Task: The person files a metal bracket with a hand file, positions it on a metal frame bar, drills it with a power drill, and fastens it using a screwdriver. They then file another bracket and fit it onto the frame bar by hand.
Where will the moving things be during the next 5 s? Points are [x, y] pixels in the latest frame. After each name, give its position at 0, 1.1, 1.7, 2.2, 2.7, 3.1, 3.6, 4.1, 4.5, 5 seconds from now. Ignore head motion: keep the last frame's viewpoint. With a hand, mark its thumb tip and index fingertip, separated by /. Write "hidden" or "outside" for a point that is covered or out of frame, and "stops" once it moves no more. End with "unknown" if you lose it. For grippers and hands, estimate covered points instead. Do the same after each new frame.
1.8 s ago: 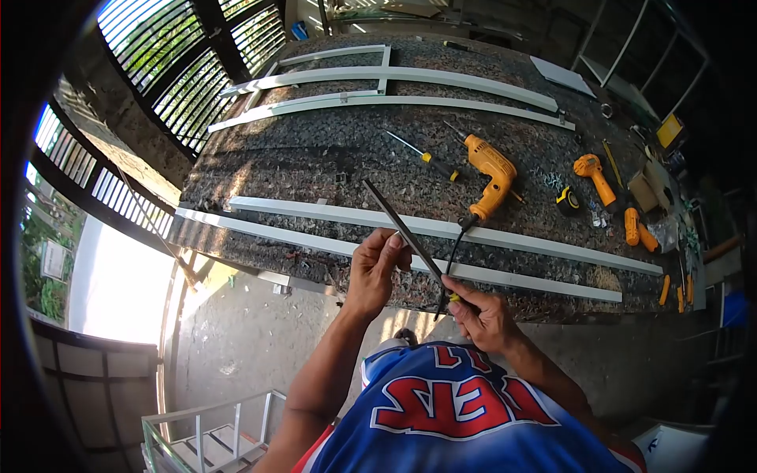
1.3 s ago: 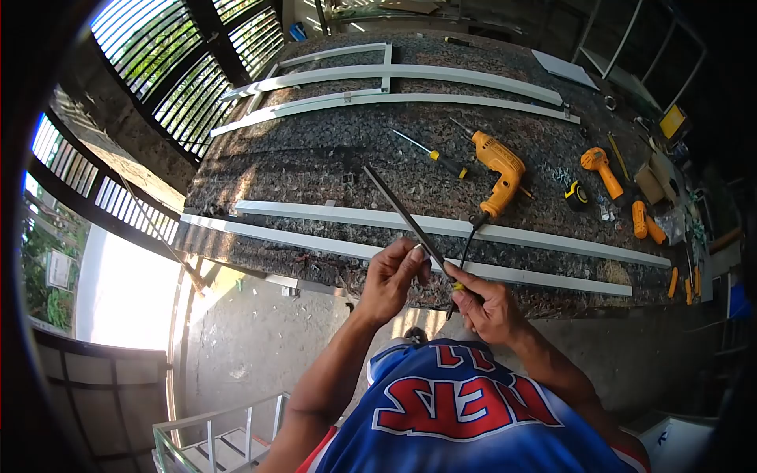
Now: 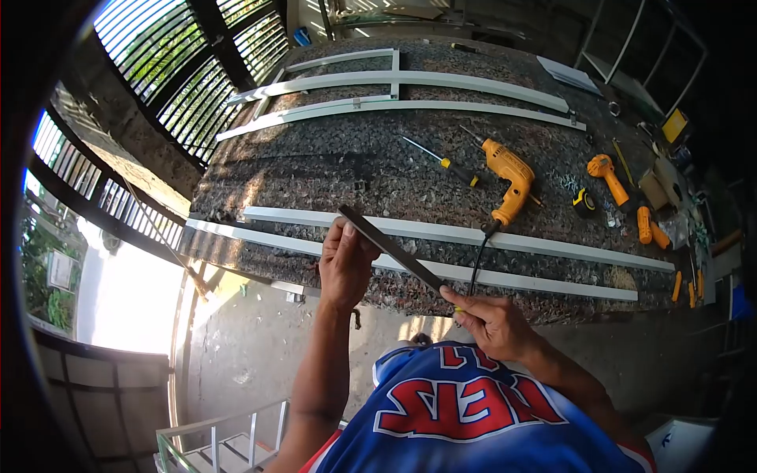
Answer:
hand file with yellow handle: [408, 263] [400, 167] [383, 189] stops
small metal bracket: [350, 227] [355, 296] [321, 220] [320, 225] [322, 218] [330, 221] [323, 208] [319, 211] [329, 210] [339, 212]
small metal bracket: [361, 186] [361, 186] [361, 186] [361, 188] [371, 206] [371, 205] [336, 212] [329, 215] hidden hidden
left hand: [354, 224]/[368, 227] [356, 298]/[349, 294] [321, 225]/[318, 220] [334, 225]/[334, 216] [332, 223]/[328, 208] [329, 219]/[332, 212] [321, 215]/[324, 200] [316, 210]/[319, 200] [328, 215]/[330, 204] [337, 214]/[340, 211]
right hand: [459, 316]/[444, 287] [440, 195]/[432, 170] [416, 205]/[414, 187] [360, 194]/[359, 182] [366, 213]/[374, 196] [364, 211]/[372, 193] [334, 219]/[337, 203] [331, 222]/[329, 211] [361, 217]/[364, 200] [365, 233]/[368, 216]

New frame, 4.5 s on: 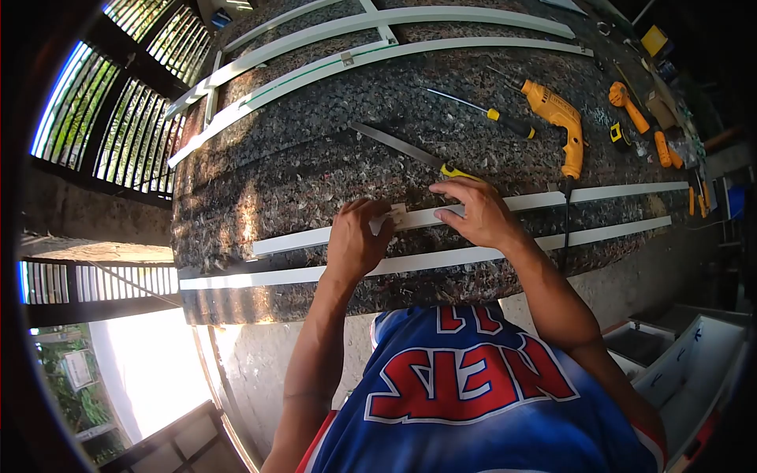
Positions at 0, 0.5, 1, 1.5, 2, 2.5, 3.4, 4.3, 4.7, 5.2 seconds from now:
small metal bracket: [389, 215] [403, 213] [404, 210] [406, 212] [405, 211] hidden hidden [408, 213] stops
left hand: [390, 222]/[386, 206] [402, 218]/[401, 211] stops
right hand: [439, 213]/[434, 188] [441, 228]/[438, 205] [442, 227]/[438, 207] [442, 229]/[438, 207] [441, 228]/[438, 206] [442, 228]/[437, 206] [442, 229]/[438, 207] [409, 237]/[417, 212] [405, 236]/[413, 214] [405, 235]/[415, 218]

